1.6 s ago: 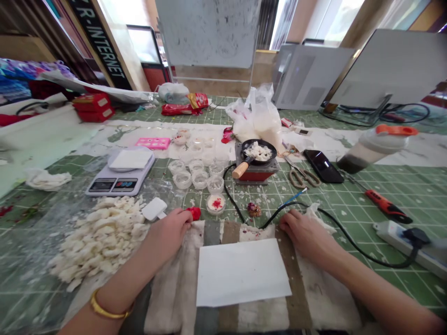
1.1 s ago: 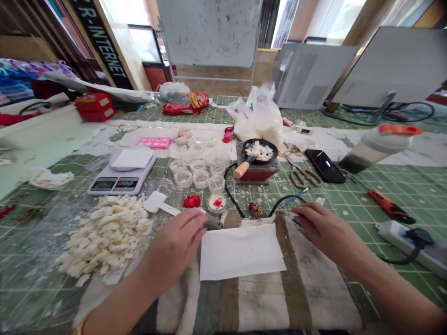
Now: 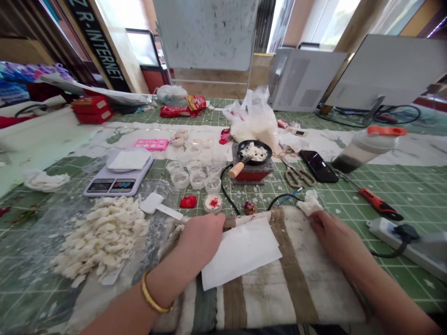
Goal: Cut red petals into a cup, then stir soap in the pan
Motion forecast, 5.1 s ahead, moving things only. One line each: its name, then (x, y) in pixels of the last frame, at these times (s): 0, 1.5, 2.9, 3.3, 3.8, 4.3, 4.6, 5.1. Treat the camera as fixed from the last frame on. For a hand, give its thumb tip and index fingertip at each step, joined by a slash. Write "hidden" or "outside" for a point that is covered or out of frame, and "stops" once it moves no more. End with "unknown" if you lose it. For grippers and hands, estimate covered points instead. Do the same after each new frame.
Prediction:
striped towel: (255, 279) (239, 280) (253, 267) stops
small clear cup of soap with red petals: (213, 203) (213, 203) (213, 203) (213, 202) (213, 203) (213, 208) (214, 211) (215, 213)
blue paintbrush: (288, 195) (288, 195) (288, 195) (292, 189) (302, 173) (275, 199) (270, 204) (265, 206)
left hand: (217, 223)/(218, 227) (175, 320)/(192, 289) (200, 204)/(198, 192) (211, 210)/(209, 193) (216, 207)/(209, 192) (219, 214)/(208, 190) (222, 218)/(210, 191) (222, 222)/(210, 192)
right hand: (314, 222)/(311, 219) (185, 209)/(186, 209) (296, 184)/(292, 189) (300, 191)/(297, 195) (294, 172)/(291, 163) (267, 195)/(257, 184) (260, 202)/(251, 190) (257, 202)/(248, 191)

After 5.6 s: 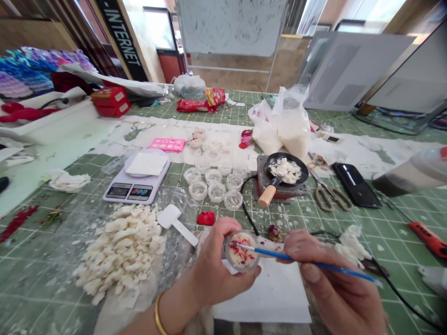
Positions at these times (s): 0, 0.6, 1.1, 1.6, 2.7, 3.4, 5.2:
blue paintbrush: (305, 262) (315, 258) (309, 263) (307, 268) (319, 258) (308, 263) (313, 263)
right hand: (307, 272)/(295, 258) (317, 266)/(307, 252) (310, 271)/(298, 257) (312, 275)/(299, 265) (328, 263)/(316, 255) (317, 267)/(304, 257) (323, 268)/(309, 258)

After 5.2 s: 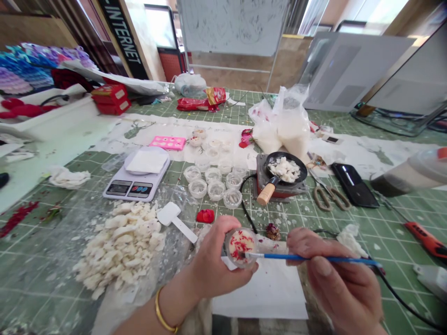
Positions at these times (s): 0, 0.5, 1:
blue paintbrush: (309, 259) (322, 251) (342, 238)
right hand: (319, 263)/(306, 253) (331, 255)/(320, 247) (348, 240)/(340, 234)

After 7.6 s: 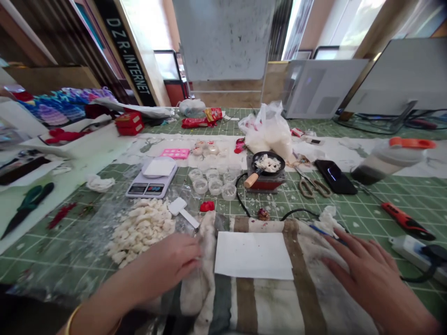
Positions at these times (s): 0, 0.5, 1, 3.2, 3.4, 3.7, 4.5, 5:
striped towel: (255, 284) (249, 287) (258, 275) (247, 282) (248, 280) (251, 276) (253, 268) (259, 220)
flat white paper sheet: (253, 255) (245, 258) (308, 258) (288, 255) (288, 255) (292, 254) (292, 254) (297, 222)
right hand: (324, 256)/(321, 238) (255, 243)/(251, 241) (307, 237)/(303, 242) (228, 217)/(218, 207) (247, 219)/(241, 210) (280, 282)/(269, 261) (295, 239)/(291, 240) (311, 194)/(306, 197)

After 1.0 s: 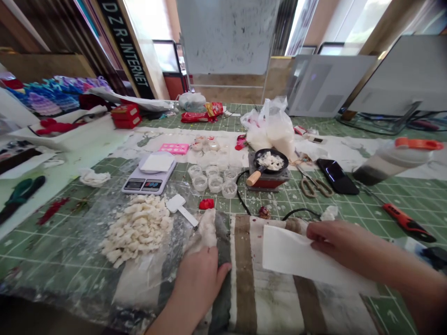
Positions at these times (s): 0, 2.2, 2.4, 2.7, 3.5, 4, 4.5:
striped towel: (258, 277) (248, 285) (250, 283) (251, 278) (254, 270) (262, 221) (262, 221)
flat white paper sheet: (311, 261) (291, 257) (291, 257) (296, 257) (296, 256) (304, 225) (304, 225)
right hand: (311, 239)/(306, 244) (229, 216)/(219, 206) (249, 219)/(242, 210) (283, 285)/(271, 263) (297, 240)/(293, 241) (317, 194)/(311, 197) (322, 215)/(318, 221)

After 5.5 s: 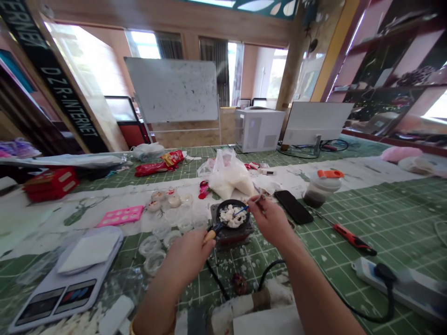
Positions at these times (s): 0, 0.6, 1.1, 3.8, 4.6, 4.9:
blue paintbrush: (247, 207) (257, 206) hidden hidden (253, 209) (257, 204)
right hand: (251, 202)/(249, 204) (267, 202)/(264, 203) unknown

